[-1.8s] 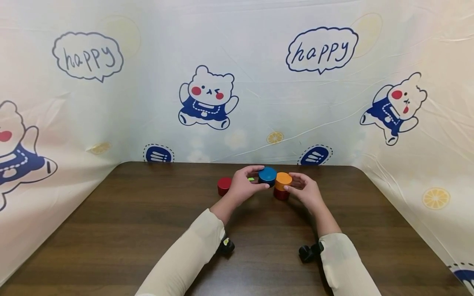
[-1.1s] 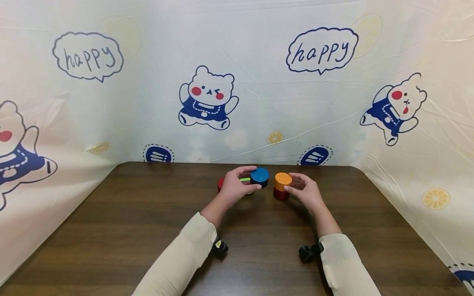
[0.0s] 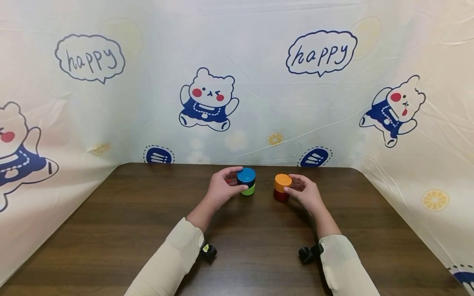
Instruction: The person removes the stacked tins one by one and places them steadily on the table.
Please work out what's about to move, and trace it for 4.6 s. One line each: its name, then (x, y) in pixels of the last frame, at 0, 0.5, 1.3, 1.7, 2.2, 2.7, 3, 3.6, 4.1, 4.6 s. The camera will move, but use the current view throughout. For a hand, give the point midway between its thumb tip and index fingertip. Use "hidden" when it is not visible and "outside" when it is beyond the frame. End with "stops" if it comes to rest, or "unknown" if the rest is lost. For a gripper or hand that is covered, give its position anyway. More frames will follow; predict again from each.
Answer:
blue round tin: (247, 178) (240, 179) (228, 177) (223, 175) (215, 176) (208, 178) (205, 180) (203, 187) stops
left hand: (238, 177) (232, 178) (220, 176) (214, 175) (206, 175) (198, 177) (196, 180) (194, 186) (193, 188) (193, 183)

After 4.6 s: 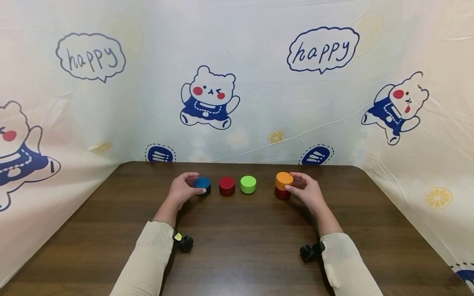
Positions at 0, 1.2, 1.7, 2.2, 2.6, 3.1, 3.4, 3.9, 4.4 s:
left hand: (194, 182) (200, 173) (207, 173) (219, 175) (230, 178) (246, 179) (252, 179) (261, 180) (269, 179)

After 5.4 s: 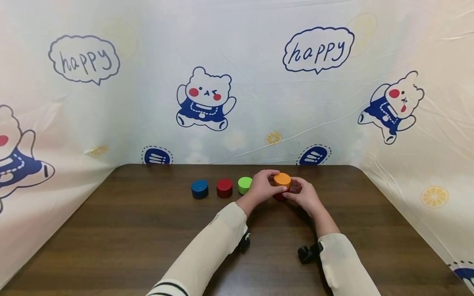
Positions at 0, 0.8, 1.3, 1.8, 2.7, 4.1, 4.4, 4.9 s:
orange round tin: (282, 182) (281, 182) (280, 185) (279, 186) (270, 188) (245, 185) (238, 183) (229, 181)
left hand: (276, 180) (275, 181) (274, 183) (273, 185) (264, 187) (239, 183) (231, 181) (222, 180)

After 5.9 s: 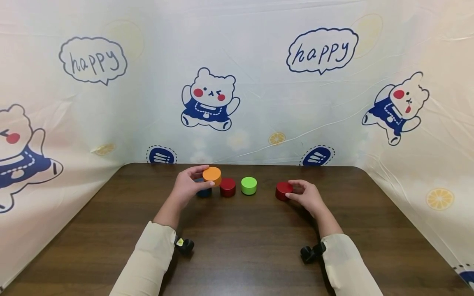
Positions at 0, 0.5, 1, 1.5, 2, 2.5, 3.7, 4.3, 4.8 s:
orange round tin: (212, 177) (204, 176) (199, 175) (195, 176) (189, 177) (182, 179) (180, 188) stops
left hand: (204, 175) (197, 174) (191, 173) (186, 174) (180, 174) (174, 177) (171, 186) stops

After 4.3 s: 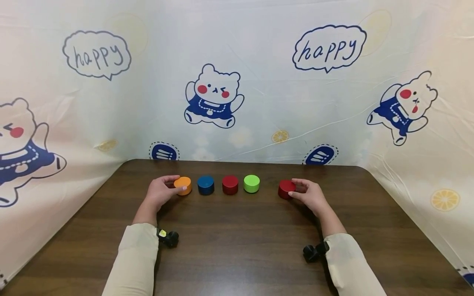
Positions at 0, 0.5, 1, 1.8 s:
red round tin: (287, 189) (284, 189) (279, 186) (271, 185)
right hand: (284, 187) (281, 185) (275, 182) (268, 182)

